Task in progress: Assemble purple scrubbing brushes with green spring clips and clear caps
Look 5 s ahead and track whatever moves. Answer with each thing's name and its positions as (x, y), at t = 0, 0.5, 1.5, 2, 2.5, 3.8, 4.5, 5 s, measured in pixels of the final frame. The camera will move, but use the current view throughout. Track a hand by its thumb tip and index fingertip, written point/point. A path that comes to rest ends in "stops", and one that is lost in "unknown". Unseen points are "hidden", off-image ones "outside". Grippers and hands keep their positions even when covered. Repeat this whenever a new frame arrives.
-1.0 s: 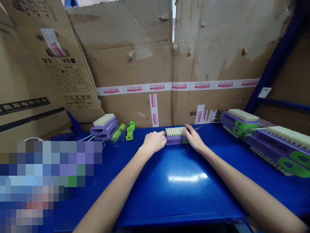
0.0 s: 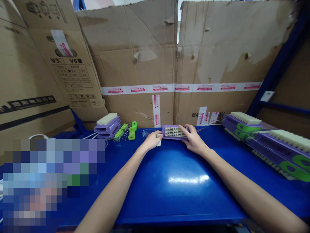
small green bristle insert: (159, 141) (158, 143) (158, 135) (159, 135) (159, 136) (161, 134) (161, 135) (165, 127)
left hand: (162, 135)/(164, 134) (163, 139)/(164, 138) (159, 131)/(157, 130) (162, 136)/(161, 128) (163, 138)/(163, 131) (162, 131)/(165, 129) (162, 131)/(164, 131) (150, 121)/(156, 131)
right hand: (183, 139)/(178, 125) (180, 136)/(179, 128) (178, 140)/(179, 129) (179, 139)/(179, 129) (178, 140)/(179, 130) (177, 145)/(180, 131) (177, 146)/(181, 132) (177, 139)/(183, 129)

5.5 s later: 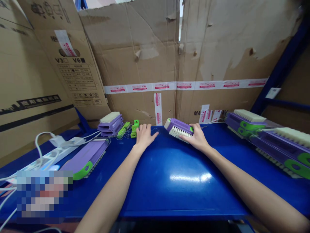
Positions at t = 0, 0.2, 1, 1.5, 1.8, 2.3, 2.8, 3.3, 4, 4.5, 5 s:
purple scrubbing brush with green clip: (179, 129) (179, 130) (174, 135) (176, 135) (178, 135) (180, 136) (183, 138) (184, 138) (183, 138) (183, 138) (178, 136)
small green bristle insert: (168, 124) (167, 125) (160, 130) (163, 130) (164, 132) (165, 134) (167, 137) (169, 136) (167, 136) (167, 136) (162, 135)
clear plastic cap: (155, 131) (155, 131) (154, 130) (159, 129) (162, 132) (163, 134) (166, 137) (168, 138) (167, 137) (166, 138) (162, 136)
left hand: (157, 133)/(152, 127) (159, 132)/(154, 132) (154, 131)/(154, 128) (163, 137)/(159, 126) (165, 137)/(165, 125) (165, 139)/(166, 126) (169, 141)/(169, 130) (171, 141)/(172, 131) (171, 140)/(170, 130) (170, 140)/(170, 130) (165, 131)/(161, 127)
right hand: (179, 136)/(187, 126) (179, 137)/(186, 126) (176, 141)/(181, 130) (178, 141)/(181, 127) (179, 142)/(180, 128) (186, 128)/(183, 127) (192, 124)/(186, 127) (190, 127)/(187, 129) (187, 128)/(186, 130) (187, 129)/(185, 129) unknown

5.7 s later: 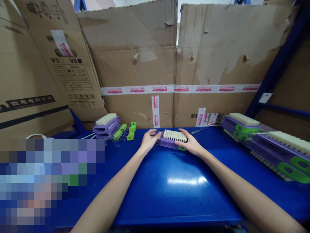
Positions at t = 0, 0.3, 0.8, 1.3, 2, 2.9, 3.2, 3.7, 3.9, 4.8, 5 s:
clear plastic cap: (159, 137) (159, 136) (159, 136) (159, 136) hidden hidden hidden hidden (157, 144) stops
left hand: (160, 133)/(157, 130) (161, 134)/(158, 129) (161, 136)/(158, 129) (161, 136)/(159, 131) (168, 141)/(171, 134) (169, 143)/(173, 134) (170, 143)/(172, 135) (169, 142)/(164, 129) (167, 142)/(164, 133) (167, 139)/(167, 135) (167, 138)/(167, 135)

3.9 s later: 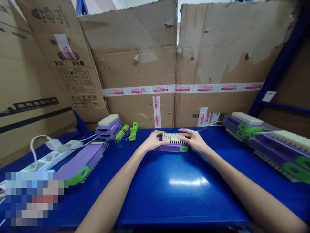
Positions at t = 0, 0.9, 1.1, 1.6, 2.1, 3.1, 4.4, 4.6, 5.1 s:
purple scrubbing brush with green clip: (173, 142) (173, 143) (173, 142) (173, 144) (173, 144) (160, 150) (83, 147) (70, 155) (76, 157)
left hand: (169, 142)/(166, 133) (168, 139)/(168, 135) (168, 138)/(169, 135) (168, 138)/(168, 136) (169, 137)/(168, 134) (175, 143)/(165, 136) (104, 135)/(88, 121) (89, 142)/(71, 129) (92, 144)/(76, 135)
right hand: (178, 138)/(177, 130) (178, 139)/(177, 130) (175, 143)/(175, 129) (175, 139)/(175, 131) (175, 138)/(175, 131) (183, 130)/(179, 131) (180, 134)/(178, 133) stops

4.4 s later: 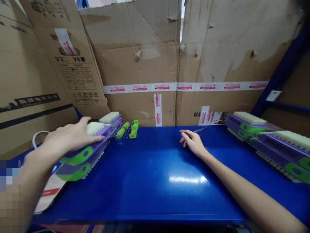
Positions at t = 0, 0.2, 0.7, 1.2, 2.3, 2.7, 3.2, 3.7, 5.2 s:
purple scrubbing brush with green clip: (85, 144) (71, 151) (78, 153) (72, 154) (77, 149) stops
purple scrubbing brush: (110, 120) (110, 120) (110, 120) (110, 120) (110, 120) (110, 120) (110, 120) (116, 117) (167, 135)
left hand: (106, 133)/(90, 118) (90, 139)/(72, 126) (93, 141)/(77, 131) (81, 154)/(42, 142) (70, 170)/(67, 162) (135, 142)/(143, 134) (124, 112)/(117, 109) (120, 118)/(108, 113) (165, 139)/(166, 131)

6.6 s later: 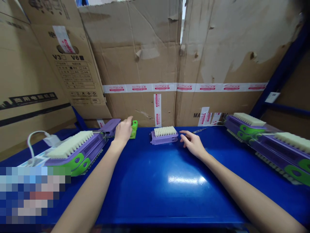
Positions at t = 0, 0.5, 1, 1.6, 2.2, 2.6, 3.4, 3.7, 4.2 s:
green spring clip: (133, 133) (134, 133) (165, 126) (184, 136) (182, 137) (181, 136) (181, 136) (179, 134) (179, 132)
left hand: (128, 124)/(131, 117) (133, 140)/(131, 136) (164, 136)/(160, 138) (175, 144)/(173, 125) (175, 144)/(170, 129) (174, 141)/(172, 130) (175, 142)/(174, 129) (173, 141)/(175, 126) (174, 139)/(176, 125)
right hand: (181, 135)/(178, 132) (181, 135)/(179, 133) (181, 133)/(180, 128) (181, 132)/(183, 129) (179, 133)/(181, 129) (179, 137)/(180, 127) (182, 135)/(181, 126) (180, 135)/(179, 125) (178, 135)/(180, 123)

